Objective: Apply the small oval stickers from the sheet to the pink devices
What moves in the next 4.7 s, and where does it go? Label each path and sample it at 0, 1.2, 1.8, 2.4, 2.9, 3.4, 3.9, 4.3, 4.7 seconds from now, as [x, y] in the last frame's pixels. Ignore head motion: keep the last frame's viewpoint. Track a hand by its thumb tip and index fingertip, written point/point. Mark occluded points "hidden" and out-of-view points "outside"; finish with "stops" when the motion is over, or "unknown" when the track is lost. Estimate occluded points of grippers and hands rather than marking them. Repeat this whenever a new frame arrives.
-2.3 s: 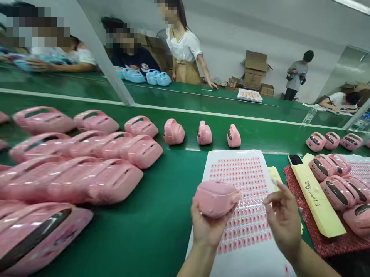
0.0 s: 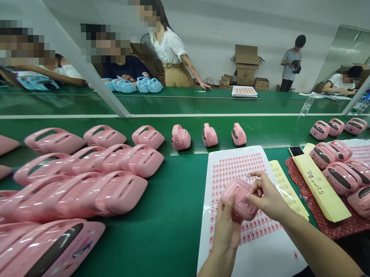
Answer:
pink device with handle: [240, 199] [236, 198] [235, 198] [235, 199] [235, 201] [236, 204] [146, 259] [151, 262] [153, 261]
left hand: [234, 190]/[233, 188] [231, 192]/[230, 190] [230, 191]/[229, 190] [231, 191]/[229, 193] [241, 196]/[229, 185] [237, 199]/[226, 187] outside/[127, 243] outside/[121, 256] outside/[144, 239]
right hand: [247, 198]/[248, 178] [243, 195]/[246, 178] [243, 196]/[244, 178] [241, 198]/[241, 175] [247, 186]/[247, 174] [249, 195]/[250, 176] [214, 266]/[203, 251] outside/[199, 270] outside/[200, 273]

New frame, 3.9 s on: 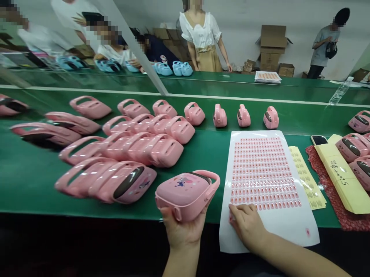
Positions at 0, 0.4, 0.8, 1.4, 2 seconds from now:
pink device with handle: [186, 194] [187, 200] [189, 200] [233, 190] [236, 190]
left hand: [164, 206]/[172, 181] [159, 210]/[167, 190] [159, 210]/[182, 184] [214, 190]/[230, 176] [220, 190]/[240, 173]
right hand: [231, 220]/[224, 206] [235, 231]/[221, 218] [232, 233]/[222, 218] [250, 185]/[262, 171] [252, 190]/[262, 184]

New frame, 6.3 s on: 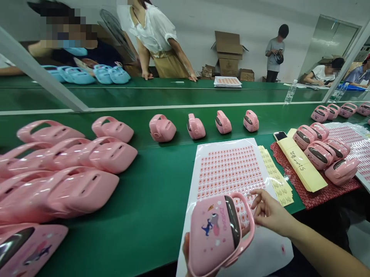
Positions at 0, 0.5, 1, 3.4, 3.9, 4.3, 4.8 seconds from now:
pink device with handle: [221, 230] [238, 225] [239, 227] [284, 122] stops
pink device with handle: [251, 121] [251, 121] [251, 121] [255, 121] [197, 183] [133, 166] [134, 160]
pink device with handle: [223, 122] [223, 122] [223, 122] [223, 122] [223, 122] [232, 126] [206, 144]
right hand: [250, 220]/[251, 194] [243, 213]/[246, 180] [243, 214]/[238, 185] [261, 116]/[263, 112] [209, 164]/[184, 148] [233, 121]/[237, 114] [215, 135]/[206, 115]

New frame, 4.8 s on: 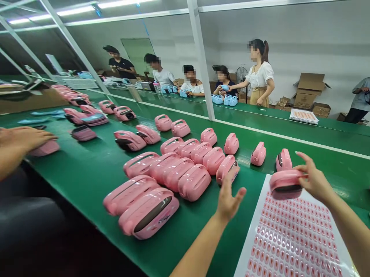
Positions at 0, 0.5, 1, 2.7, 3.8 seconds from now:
pink device with handle: [287, 185] [196, 236] [172, 232] hidden hidden
pink device with handle: [284, 161] [285, 164] [288, 168] [227, 197] [227, 197]
left hand: [241, 185]/[236, 169] [186, 224]/[178, 243] [158, 223]/[151, 243] outside outside
right hand: [300, 180]/[296, 154] [283, 158]/[293, 147] [298, 164]/[295, 149] outside [350, 231]/[348, 216]

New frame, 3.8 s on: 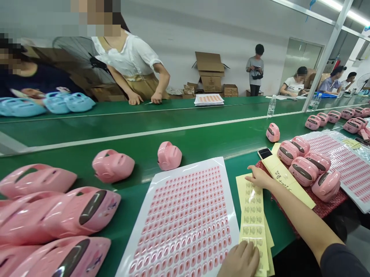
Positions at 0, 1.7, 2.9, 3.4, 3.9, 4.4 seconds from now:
pink device with handle: [169, 155] [169, 155] [184, 154] [206, 170] [205, 235] [206, 229]
yellow label sheet: [253, 223] [179, 269] [247, 206] [241, 220] stops
left hand: [251, 253]/[257, 253] [168, 253]/[174, 270] [175, 149]/[169, 147] [208, 181]/[211, 179] [166, 243]/[187, 219] [176, 241]/[188, 220]
right hand: [245, 177]/[246, 168] [240, 206]/[242, 184] [257, 210]/[264, 191] [218, 181]/[234, 161] [213, 205]/[223, 178] [252, 168]/[254, 165]

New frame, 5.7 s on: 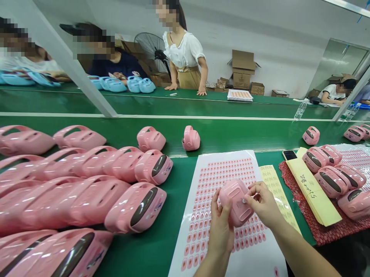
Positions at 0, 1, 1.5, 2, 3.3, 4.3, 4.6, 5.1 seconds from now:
pink device with handle: [235, 202] [218, 233] [217, 259] [229, 253] [242, 254] [237, 252] [237, 250] [225, 245]
left hand: [228, 195]/[221, 188] [197, 236]/[200, 216] [194, 260]/[195, 233] [196, 257]/[202, 233] [218, 237]/[232, 221] [217, 240]/[235, 215] [215, 239]/[233, 214] [195, 240]/[209, 214]
right hand: [242, 196]/[245, 201] [268, 257]/[262, 235] [257, 271]/[261, 234] [259, 270]/[262, 242] [252, 246]/[258, 214] [252, 256]/[258, 242] [249, 263]/[247, 245] [271, 272]/[268, 260]

